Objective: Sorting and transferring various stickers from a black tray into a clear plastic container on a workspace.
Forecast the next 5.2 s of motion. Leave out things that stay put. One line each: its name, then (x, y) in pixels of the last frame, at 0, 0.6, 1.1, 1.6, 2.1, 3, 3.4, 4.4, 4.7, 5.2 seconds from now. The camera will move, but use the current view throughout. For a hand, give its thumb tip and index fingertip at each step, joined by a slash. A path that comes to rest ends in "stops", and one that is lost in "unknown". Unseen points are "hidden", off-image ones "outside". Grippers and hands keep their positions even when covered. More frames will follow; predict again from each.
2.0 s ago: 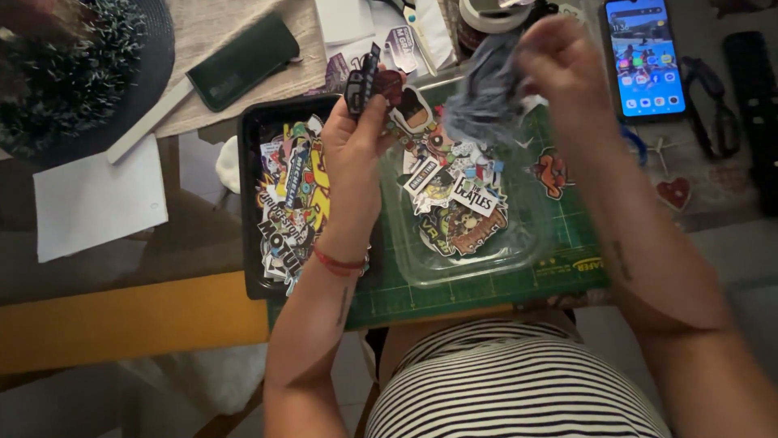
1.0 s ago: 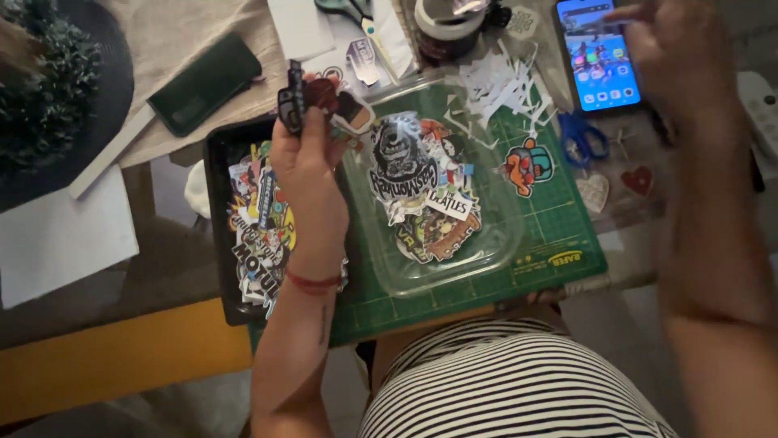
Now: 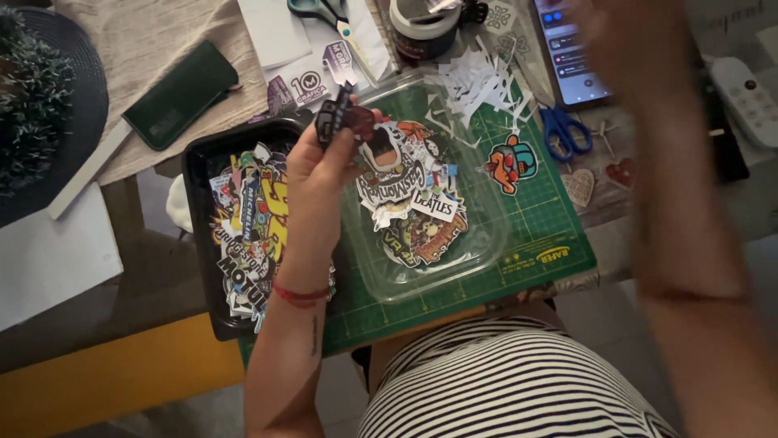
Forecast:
blue and black logo sticker: (332, 116) (382, 136) (385, 149) (394, 140) (413, 137) (400, 124) (404, 131) (423, 199) (414, 222) hidden
drink glass sticker: (382, 148) (407, 176) (411, 189) (403, 203) stops
small yellow 46 sticker: hidden hidden hidden (391, 188) (370, 156) (356, 160) (356, 163) (358, 171) stops
left hand: (354, 134)/(357, 105) (390, 158)/(389, 116) (400, 170)/(394, 120) (382, 168)/(378, 116) (361, 160)/(356, 104) (377, 147)/(373, 125) (376, 148)/(370, 161) (344, 135)/(349, 124) (328, 136)/(331, 123) (170, 282)/(178, 252)

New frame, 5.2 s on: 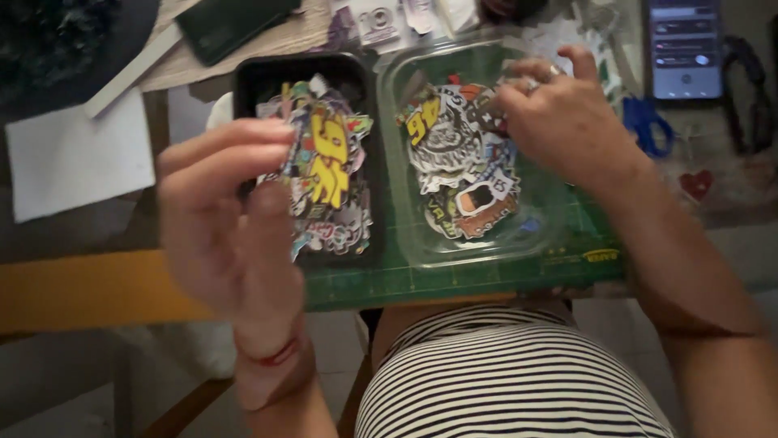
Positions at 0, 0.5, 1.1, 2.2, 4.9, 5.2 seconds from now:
yellow 46 The Doctor sticker: (326, 162) (326, 162) (334, 155) (441, 128) stops
large yellow 46 sticker: hidden hidden hidden (429, 83) (484, 185) (484, 185)
left hand: (268, 187)/(273, 157) (260, 193)/(254, 169) (324, 165)/(339, 105) (378, 94)/(377, 87) (306, 142)/(280, 135) (312, 138)/(278, 84)
right hand: (501, 126)/(499, 111) (493, 139)/(470, 101) (487, 133)/(472, 99) (495, 97)/(477, 65) unknown

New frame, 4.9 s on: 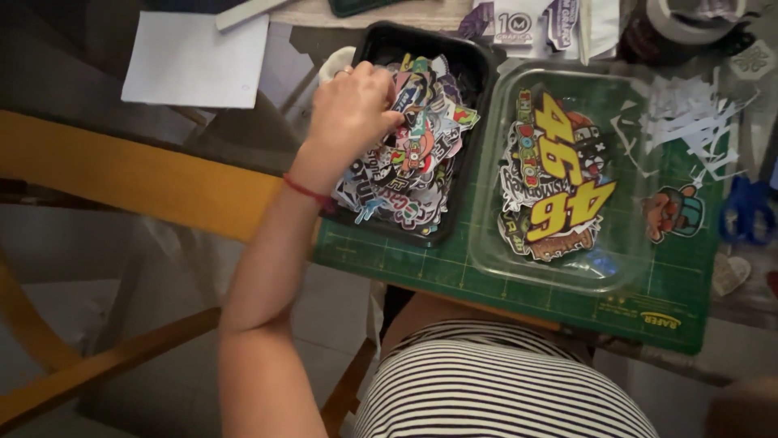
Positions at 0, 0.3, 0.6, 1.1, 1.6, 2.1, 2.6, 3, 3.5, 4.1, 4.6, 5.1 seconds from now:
blue cartoon character sticker: hidden hidden hidden (419, 88) (420, 31) (597, 75) (602, 116) (595, 122) (594, 132) (595, 130) (649, 118) (572, 237)
teal Motorex sticker: hidden hidden (427, 69) (428, 54) outside (576, 38) (595, 81) hidden hidden hidden (597, 86) (613, 129)
white Argentina sticker: hidden hidden hidden hidden hidden (558, 122) (562, 152) (553, 155) (547, 164) (547, 161) (553, 149) hidden
left hand: (406, 116)/(385, 101) (412, 114)/(399, 54) (413, 116)/(411, 73) (421, 114)/(412, 75) (418, 44)/(414, 36) (576, 94)/(570, 92) (584, 124)/(587, 127) (581, 126)/(594, 121) (564, 133)/(586, 103) (563, 131)/(587, 105) (582, 120)/(595, 114) (586, 146)/(594, 150)

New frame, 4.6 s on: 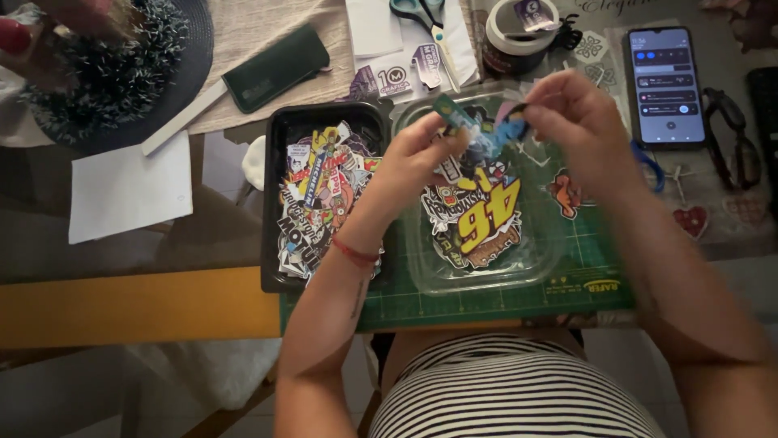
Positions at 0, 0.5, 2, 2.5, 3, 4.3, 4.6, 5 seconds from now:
blue cartoon character sticker: (511, 124) (492, 242) stops
teal Motorex sticker: (453, 114) (483, 142) (471, 200) stops
green Hulk sticker: hidden hidden (458, 110) (489, 146) (533, 114) hidden (486, 160) (486, 160)
white Argentina sticker: (450, 170) hidden (442, 149) (459, 172) hidden hidden hidden (447, 174)
left hand: (461, 141)/(472, 132) (476, 159)/(485, 160) (440, 125)/(449, 101) (463, 145)/(483, 118) (450, 142)/(468, 122) (457, 148)/(473, 136) (462, 157)/(485, 144) (464, 137)/(470, 92)
right hand: (524, 120)/(526, 120) (510, 126)/(505, 98) (515, 157)/(507, 154) (510, 130)/(518, 127) (549, 94)/(552, 74) (492, 152)/(477, 133) (506, 129)/(501, 98) (492, 141)/(487, 140)

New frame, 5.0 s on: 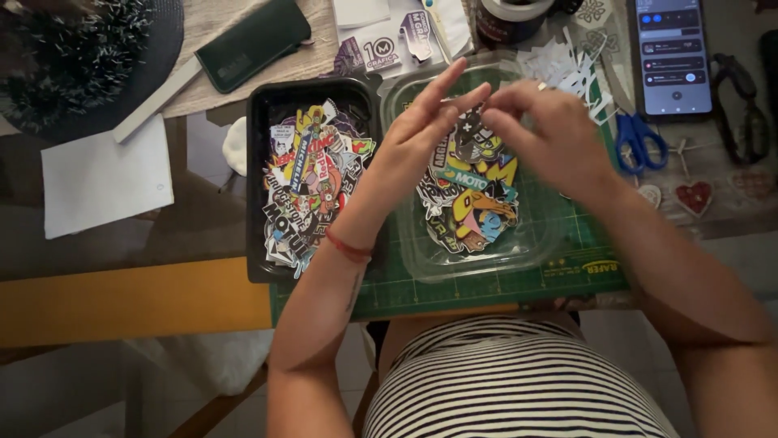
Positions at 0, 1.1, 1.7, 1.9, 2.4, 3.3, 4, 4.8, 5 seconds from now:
white Argentina sticker: (440, 152) (454, 160) stops
bunch of stickers with Dunlop and Red Bull logos: hidden (309, 173) (309, 173) (309, 173) (310, 180) (311, 193) (311, 192) (298, 161) (277, 132)
black Motul sticker: hidden hidden hidden hidden hidden hidden hidden (305, 225) (301, 200)
left hand: (457, 112)/(463, 61) (308, 143)/(313, 91) (303, 143)/(309, 110) (296, 151)/(307, 118) (296, 186)/(301, 136) (312, 227)/(296, 139) (309, 209)/(298, 152) (283, 165)/(282, 148) (265, 141)/(259, 123)
right hand: (487, 116)/(482, 115) (467, 146)/(460, 131) stops

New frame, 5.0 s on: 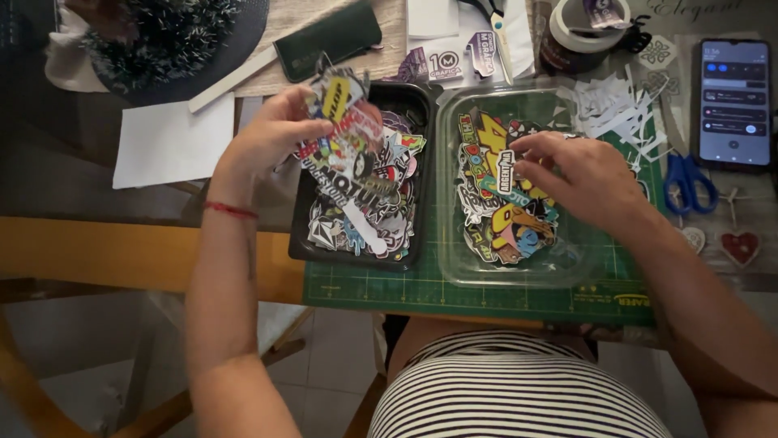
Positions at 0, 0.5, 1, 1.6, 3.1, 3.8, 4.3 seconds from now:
bunch of stickers with Dunlop and Red Bull logos: (344, 122) (406, 85) (507, 101) (481, 100) (446, 84) (454, 86) (449, 83)
black Motul sticker: (353, 189) (445, 147) (535, 164) (513, 161) (517, 148) stops
black Scott sticker: hidden (475, 127) (505, 129) (543, 132) (533, 189) stops
Bridgestone lettering sticker: hidden (413, 156) (504, 181) (479, 180) (463, 153) (481, 164) (508, 160)
small black and white sticker: hidden hidden (552, 133) (522, 132) (491, 100) (501, 101) (500, 101)
left hand: (331, 129)/(328, 112) (399, 96)/(385, 77) (495, 111)/(477, 87) (477, 115)/(451, 78) (444, 94)/(420, 65) (451, 95)/(429, 72) (449, 97)/(431, 76)
right hand: (518, 165)/(514, 151) (544, 135)/(529, 116) (551, 130)/(547, 98) (544, 136)/(538, 145) (557, 127)/(555, 117) (499, 171)/(494, 175) (539, 142)/(539, 129)

